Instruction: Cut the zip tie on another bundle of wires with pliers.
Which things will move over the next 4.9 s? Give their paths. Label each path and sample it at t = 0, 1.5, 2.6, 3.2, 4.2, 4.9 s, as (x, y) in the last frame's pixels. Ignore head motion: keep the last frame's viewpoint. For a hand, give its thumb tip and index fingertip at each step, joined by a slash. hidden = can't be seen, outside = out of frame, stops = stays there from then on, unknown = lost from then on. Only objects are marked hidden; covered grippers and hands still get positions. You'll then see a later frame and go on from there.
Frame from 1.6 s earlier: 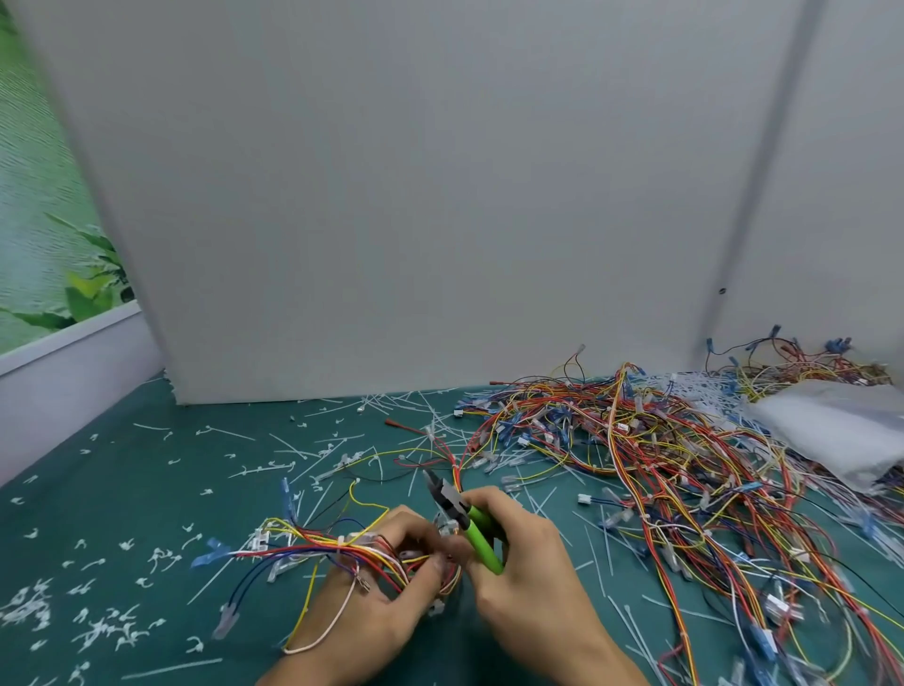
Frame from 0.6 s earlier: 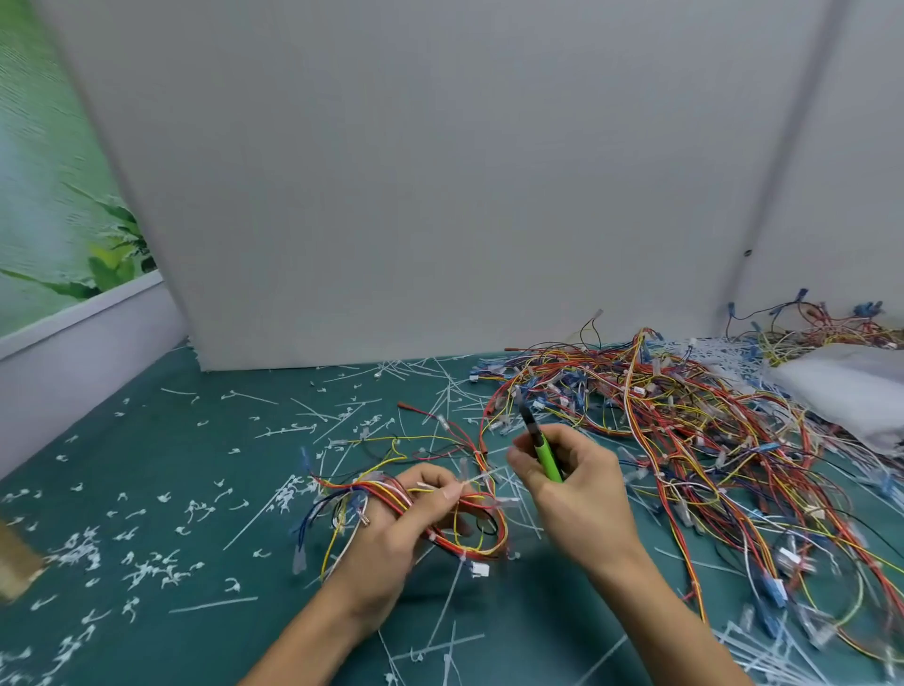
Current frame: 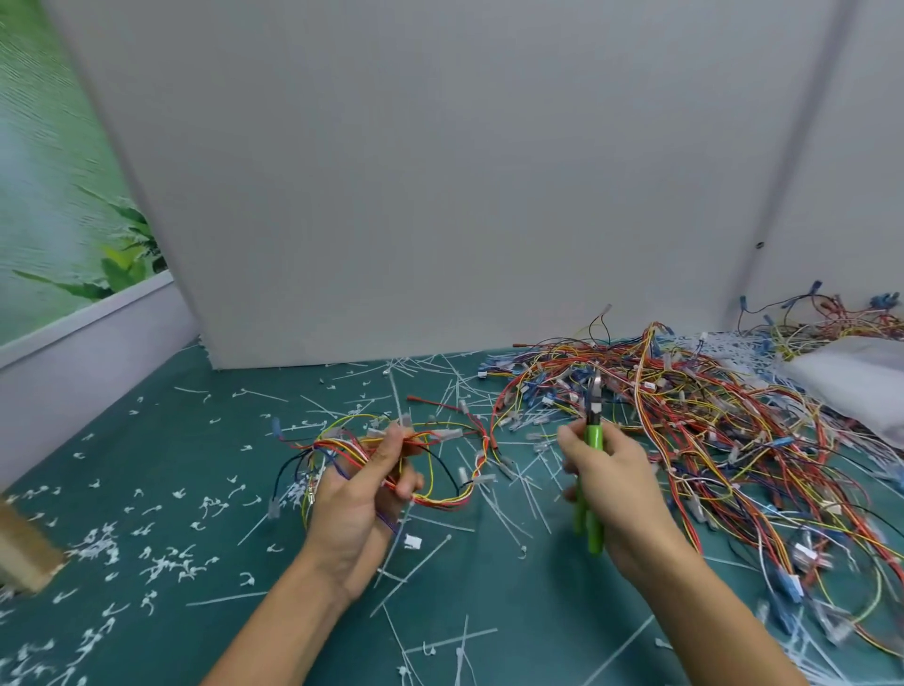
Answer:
green-handled cutting pliers: (595, 453) (498, 490) (488, 497) (489, 500) (494, 498) (504, 497)
left hand: (399, 435)/(417, 434) (435, 470)/(453, 471) (437, 460)/(443, 497) (443, 469)/(450, 503) (438, 463)/(447, 486) (443, 461)/(445, 468)
right hand: (561, 431)/(561, 439) (508, 514)/(467, 465) (474, 526)/(441, 494) (485, 533)/(448, 519) (491, 538)/(455, 525) (489, 528)/(466, 512)

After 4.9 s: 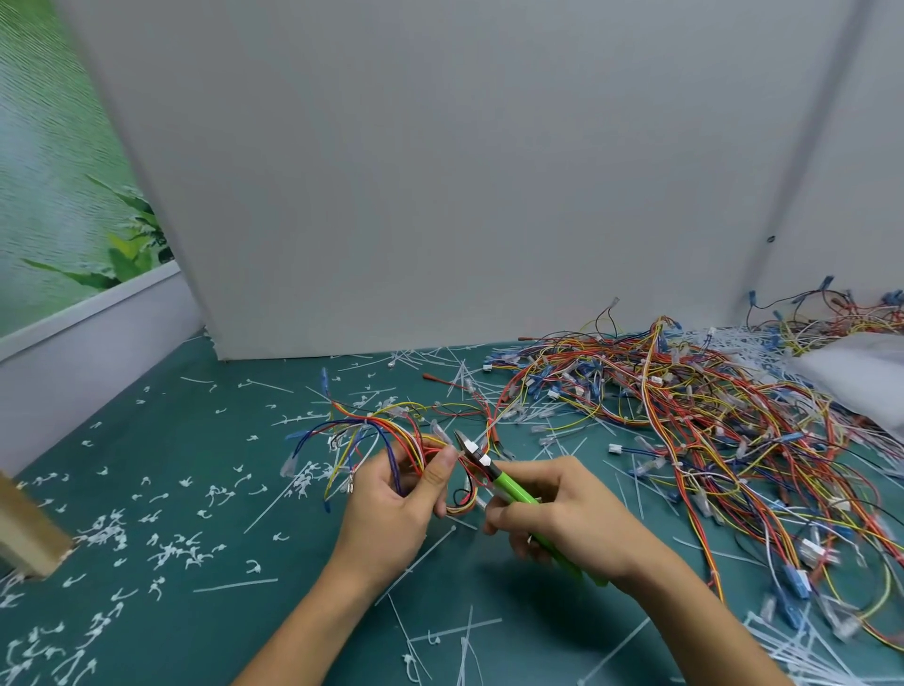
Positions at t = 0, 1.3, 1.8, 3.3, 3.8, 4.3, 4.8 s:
green-handled cutting pliers: (510, 488) (505, 492) (505, 490) (510, 495) (515, 499) (568, 455) (523, 473)
left hand: (449, 452)/(451, 459) (445, 453)/(447, 471) (444, 451)/(447, 467) (444, 449)/(443, 478) (450, 455)/(448, 487) (433, 436)/(434, 463) (391, 409)/(432, 415)
right hand: (495, 519)/(471, 503) (494, 526)/(456, 494) (486, 519)/(464, 509) (505, 530)/(460, 500) (501, 534)/(469, 508) (533, 464)/(517, 429) (478, 483)/(483, 466)

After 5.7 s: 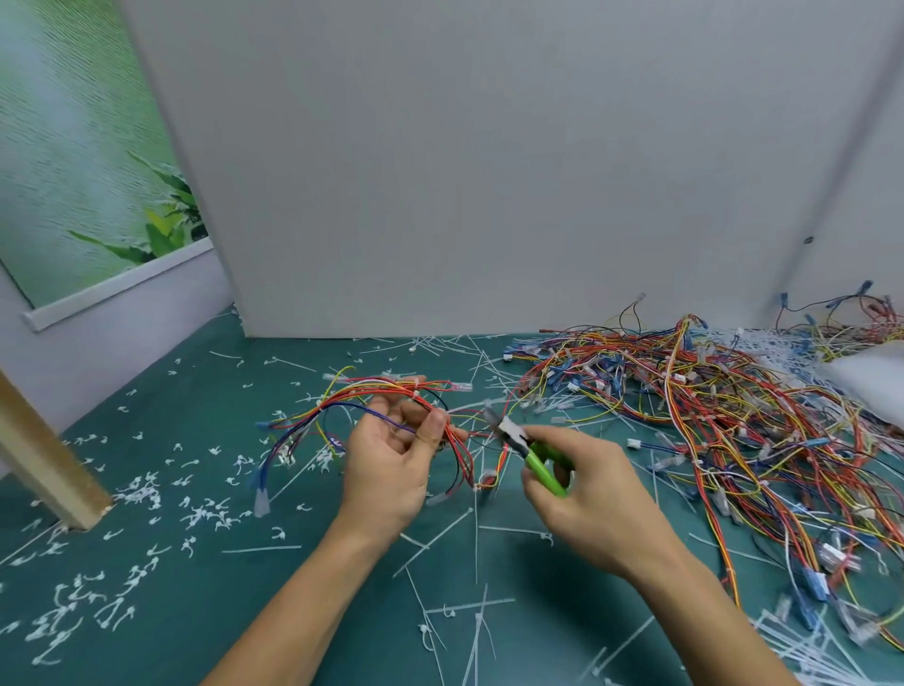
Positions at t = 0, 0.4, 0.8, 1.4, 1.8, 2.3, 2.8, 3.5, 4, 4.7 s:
green-handled cutting pliers: (534, 461) (514, 478) (513, 471) (516, 474) (604, 432) (538, 463) (561, 443) (581, 447) (543, 454) (550, 461)
multicolored wire bundle: (374, 410) (383, 409) (392, 410) (392, 413) (400, 410) (391, 409) (401, 411) (408, 432) (396, 458) (402, 457)
left hand: (439, 411)/(426, 397) (452, 419)/(440, 412) (456, 419)/(443, 408) (469, 431)/(458, 408) (439, 411)/(434, 399) (409, 397)/(418, 380) (435, 402)/(429, 387) (459, 417)/(457, 448) (496, 450)/(477, 446) (497, 455)/(459, 449)
right hand: (527, 475)/(503, 445) (491, 482)/(471, 458) (491, 481)/(473, 473) (500, 480)/(473, 458) (562, 406)/(560, 394) (479, 498)/(499, 460) (516, 430)/(528, 442) (544, 419)/(543, 426) (498, 448)/(508, 457) (502, 456)/(513, 452)

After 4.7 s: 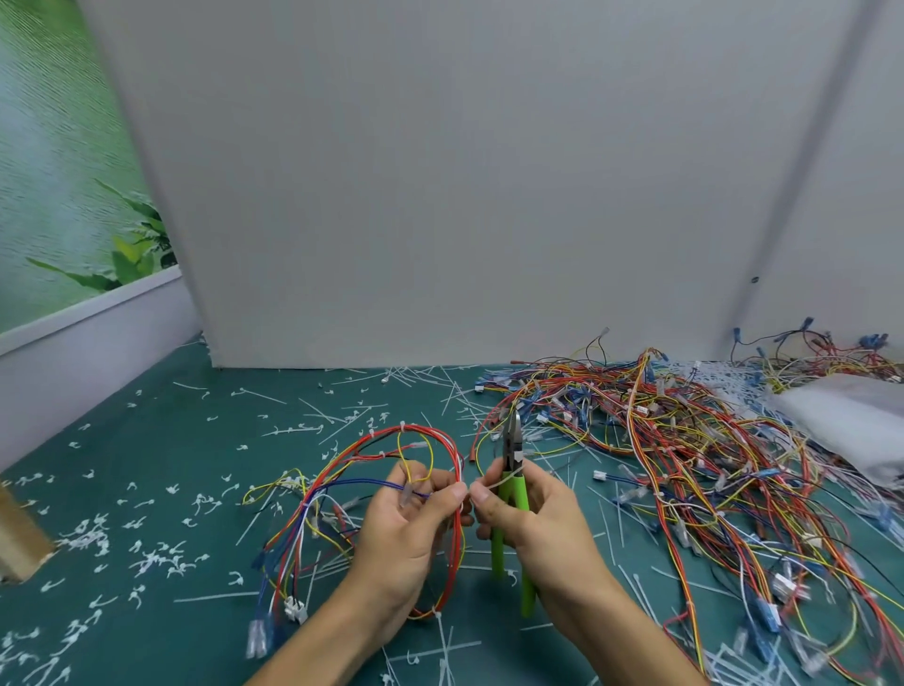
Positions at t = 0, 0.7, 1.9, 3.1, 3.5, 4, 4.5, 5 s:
green-handled cutting pliers: (516, 496) (519, 496) (506, 511) (487, 531) (490, 530) (492, 535) (486, 536) (474, 528)
multicolored wire bundle: (367, 495) (367, 501) (336, 477) (349, 490) (353, 492) (355, 492) (351, 492) (335, 484)
left hand: (463, 492)/(426, 485) (473, 502)/(441, 501) (417, 457)/(389, 460) (449, 479)/(409, 483) (456, 486)/(421, 486) (458, 489)/(418, 487) (453, 483)/(410, 487) (431, 460)/(391, 475)
right hand: (468, 493)/(479, 488) (471, 501)/(486, 497) (496, 530)/(486, 510) (452, 518)/(462, 551) (458, 527)/(474, 551) (458, 532)/(466, 559) (457, 532)/(450, 553) (458, 558)/(428, 515)

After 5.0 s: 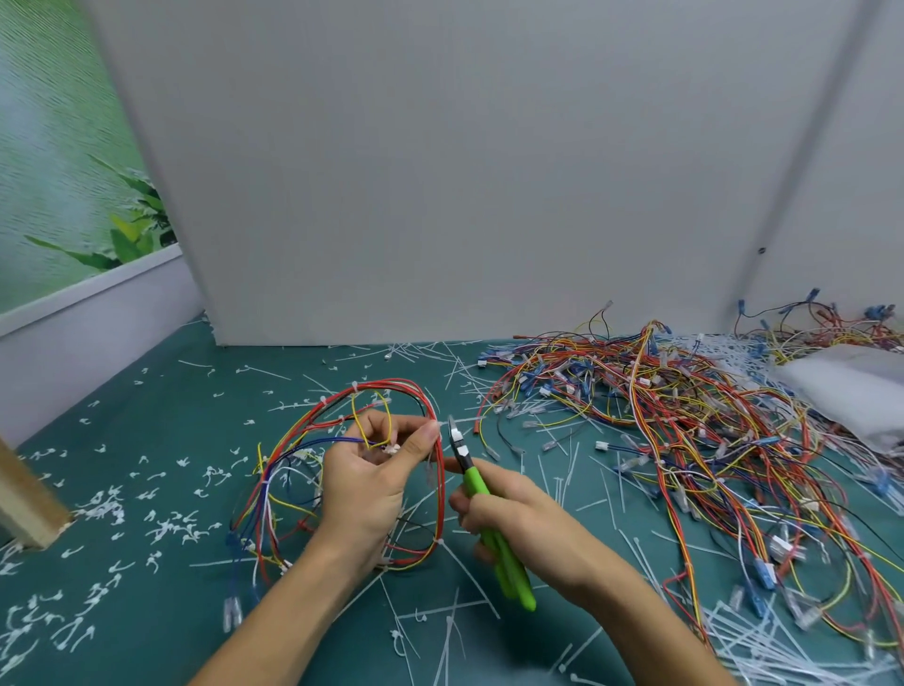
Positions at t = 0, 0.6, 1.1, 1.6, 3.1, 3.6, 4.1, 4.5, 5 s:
green-handled cutting pliers: (479, 494) (478, 490) (517, 471) (475, 506) (559, 454) (533, 459) (530, 463) (530, 465) (528, 470)
multicolored wire bundle: (342, 453) (344, 455) (354, 454) (332, 447) (378, 467) (371, 482) stops
left hand: (435, 429)/(397, 444) (441, 436)/(400, 450) (451, 440)/(411, 454) (413, 417)/(372, 441) (430, 436)/(444, 447) (476, 462)/(483, 469) (478, 466)/(486, 468) (485, 462)/(485, 470) (478, 467)/(482, 473)
right hand: (464, 521)/(434, 483) (448, 487)/(455, 509) (485, 469)/(468, 453) (421, 524)/(432, 508) (517, 450)/(521, 437) (484, 466)/(494, 451) (477, 475)/(488, 452) (476, 468)/(494, 455) (477, 476)/(508, 460)

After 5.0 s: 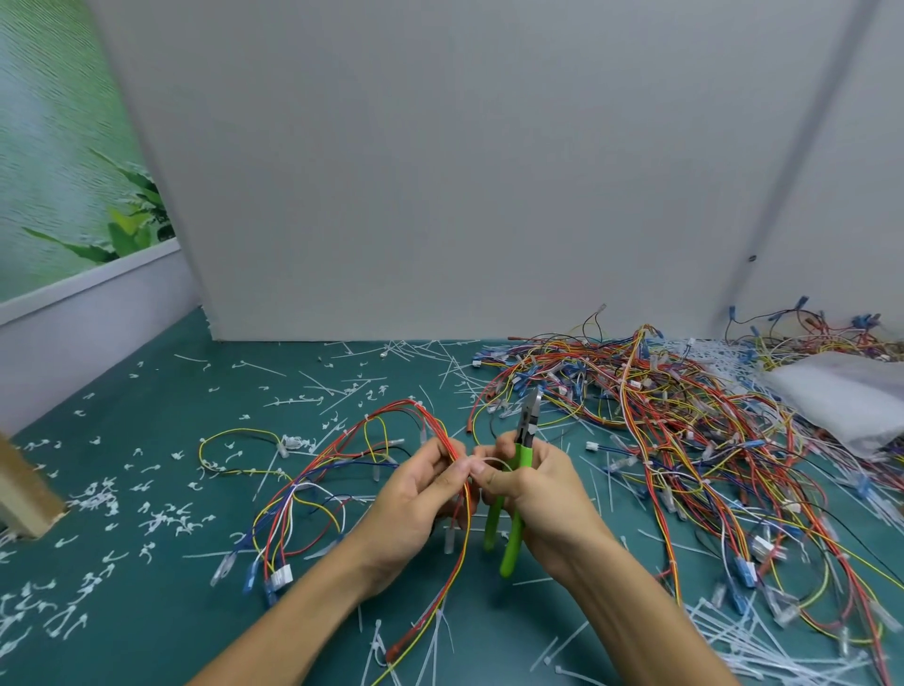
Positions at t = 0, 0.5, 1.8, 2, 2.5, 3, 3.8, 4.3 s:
green-handled cutting pliers: (518, 468) (540, 460) (492, 465) (490, 466) (480, 475) stops
multicolored wire bundle: (362, 478) (359, 474) (322, 473) (321, 471) (321, 469) (321, 471) (327, 471) (332, 469)
left hand: (469, 464)/(473, 470) (470, 460)/(467, 465) (417, 425)/(416, 434) (404, 423)/(409, 426) (411, 427)/(415, 421) (411, 426)/(414, 422) (424, 432)/(424, 432) (435, 441)/(430, 441)
right hand: (468, 473)/(499, 457) (487, 455)/(523, 447) (470, 485)/(481, 452) (483, 483)/(468, 456) (478, 493)/(447, 454) (462, 491)/(435, 465) (465, 486)/(446, 485) (459, 486)/(446, 488)

